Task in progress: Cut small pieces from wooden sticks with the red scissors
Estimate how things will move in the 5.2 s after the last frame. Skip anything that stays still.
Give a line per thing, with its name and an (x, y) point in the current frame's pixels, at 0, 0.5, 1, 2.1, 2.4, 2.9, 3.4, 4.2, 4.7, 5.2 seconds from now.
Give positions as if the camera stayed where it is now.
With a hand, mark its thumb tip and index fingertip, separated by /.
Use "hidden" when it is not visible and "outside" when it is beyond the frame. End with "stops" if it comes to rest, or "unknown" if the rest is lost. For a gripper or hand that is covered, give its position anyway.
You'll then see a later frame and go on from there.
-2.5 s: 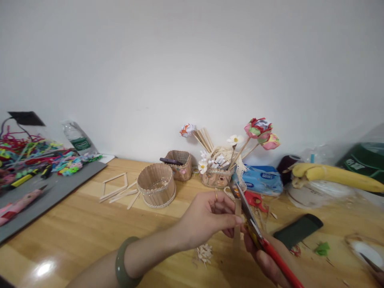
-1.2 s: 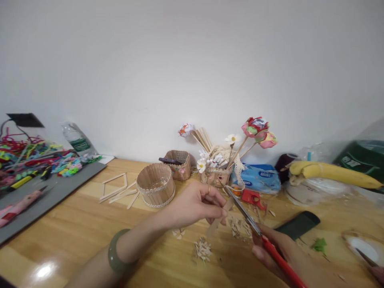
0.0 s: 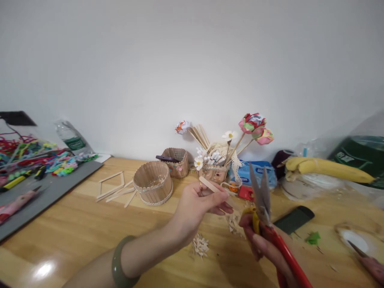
red and yellow scissors: (266, 226) (251, 231) (251, 230) (251, 228) (250, 228) (248, 227) (250, 225) (302, 226) (270, 222) (255, 228)
flat wooden craft stick: (214, 188) (211, 190) (213, 195) (209, 188) (207, 185) (206, 182) (205, 180) (240, 222) (228, 217) (223, 204)
left hand: (233, 192)/(227, 196) (225, 187)/(222, 195) (225, 190)/(221, 198) (223, 185)/(219, 193) (223, 184)/(220, 193) (222, 182)/(217, 189) (219, 180)/(216, 188) (248, 224)/(238, 224) (238, 214)/(241, 197) (231, 203)/(226, 197)
right hand: (250, 229)/(243, 229) (237, 248)/(224, 231) (239, 243)/(227, 231) (239, 239)/(241, 244) (234, 234)/(239, 244) (236, 241)/(245, 247) (239, 233)/(245, 251) (251, 220)/(264, 225) (250, 224)/(251, 228) (239, 233)/(246, 235)

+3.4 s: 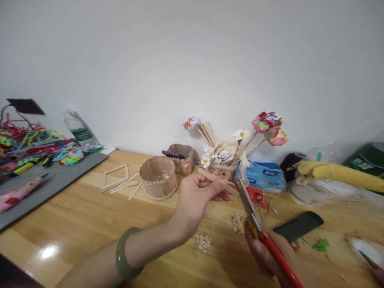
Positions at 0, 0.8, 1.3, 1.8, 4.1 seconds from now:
red and yellow scissors: (259, 228) (316, 233) (282, 227) (263, 231) (261, 235)
flat wooden craft stick: (215, 178) (248, 224) (237, 218) (233, 205) (231, 207)
left hand: (230, 179)/(226, 187) (259, 227)/(247, 226) (249, 216)/(251, 199) (242, 204)/(236, 198) (245, 204)/(233, 204)
right hand: (248, 235)/(252, 253) (260, 222)/(273, 228) (260, 227)/(260, 231) (246, 234)/(254, 237) (245, 241)/(263, 259)

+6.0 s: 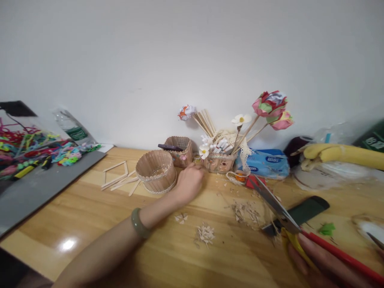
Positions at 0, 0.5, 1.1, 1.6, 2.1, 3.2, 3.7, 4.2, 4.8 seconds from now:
red and yellow scissors: hidden hidden (288, 210) (301, 205) (299, 207) (296, 216) (297, 215) (297, 217) (299, 219)
small cut wooden piece: hidden hidden (248, 209) (253, 212) (249, 206) (254, 211) (255, 214) (254, 210) (256, 215)
left hand: (206, 179)/(211, 180) (221, 195)/(224, 195) (250, 212)/(244, 204) (257, 215)/(247, 203) (247, 205)/(247, 202) (256, 213)/(247, 210) (258, 219)/(252, 212) (259, 212)/(251, 207) (259, 218)/(252, 213)

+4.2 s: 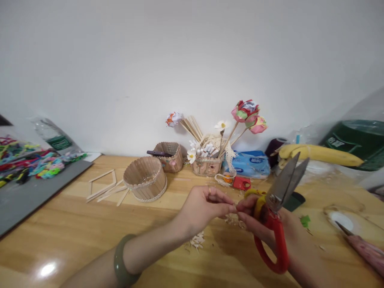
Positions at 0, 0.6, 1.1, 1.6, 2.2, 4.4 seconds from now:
red and yellow scissors: (272, 212) (274, 213) (264, 213) (263, 213) (262, 212) (246, 218)
small cut wooden piece: (236, 209) (239, 214) (236, 219) (236, 221) (231, 206) (221, 185)
left hand: (240, 210)/(234, 206) (241, 216)/(236, 212) (236, 218)/(236, 220) (238, 221)/(235, 221) (233, 208)/(230, 207) (222, 183)/(217, 184)
right hand: (236, 212)/(240, 213) (236, 214)/(245, 221) (234, 218)/(245, 222) unknown

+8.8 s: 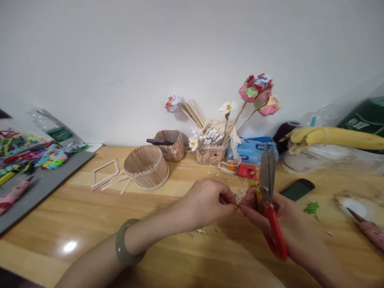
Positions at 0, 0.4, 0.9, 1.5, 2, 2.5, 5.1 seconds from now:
red and yellow scissors: (268, 206) (270, 202) (263, 211) (261, 214) (252, 205) (247, 206) (248, 206)
small cut wooden piece: (238, 206) (239, 202) (238, 208) (236, 209) (224, 172) (222, 171) (222, 170)
left hand: (233, 207)/(235, 207) (238, 202)/(236, 202) (236, 210)/(238, 210) (234, 209)/(237, 210) (224, 173)/(222, 174) (222, 171)/(220, 171) (224, 168)/(219, 169)
right hand: (237, 202)/(248, 209) (237, 203)/(243, 204) (240, 209)/(246, 214) (237, 209)/(244, 214) (233, 208)/(245, 220) (235, 210)/(248, 227) (235, 209)/(250, 228)

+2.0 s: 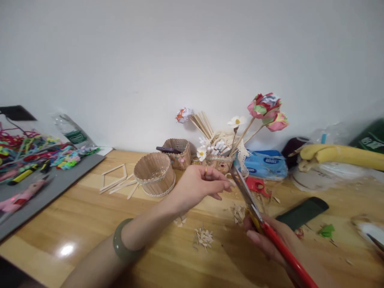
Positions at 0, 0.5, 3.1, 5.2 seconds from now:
right hand: (241, 223)/(253, 238) (244, 225)/(257, 245) (244, 224)/(259, 246) (242, 228)/(261, 251)

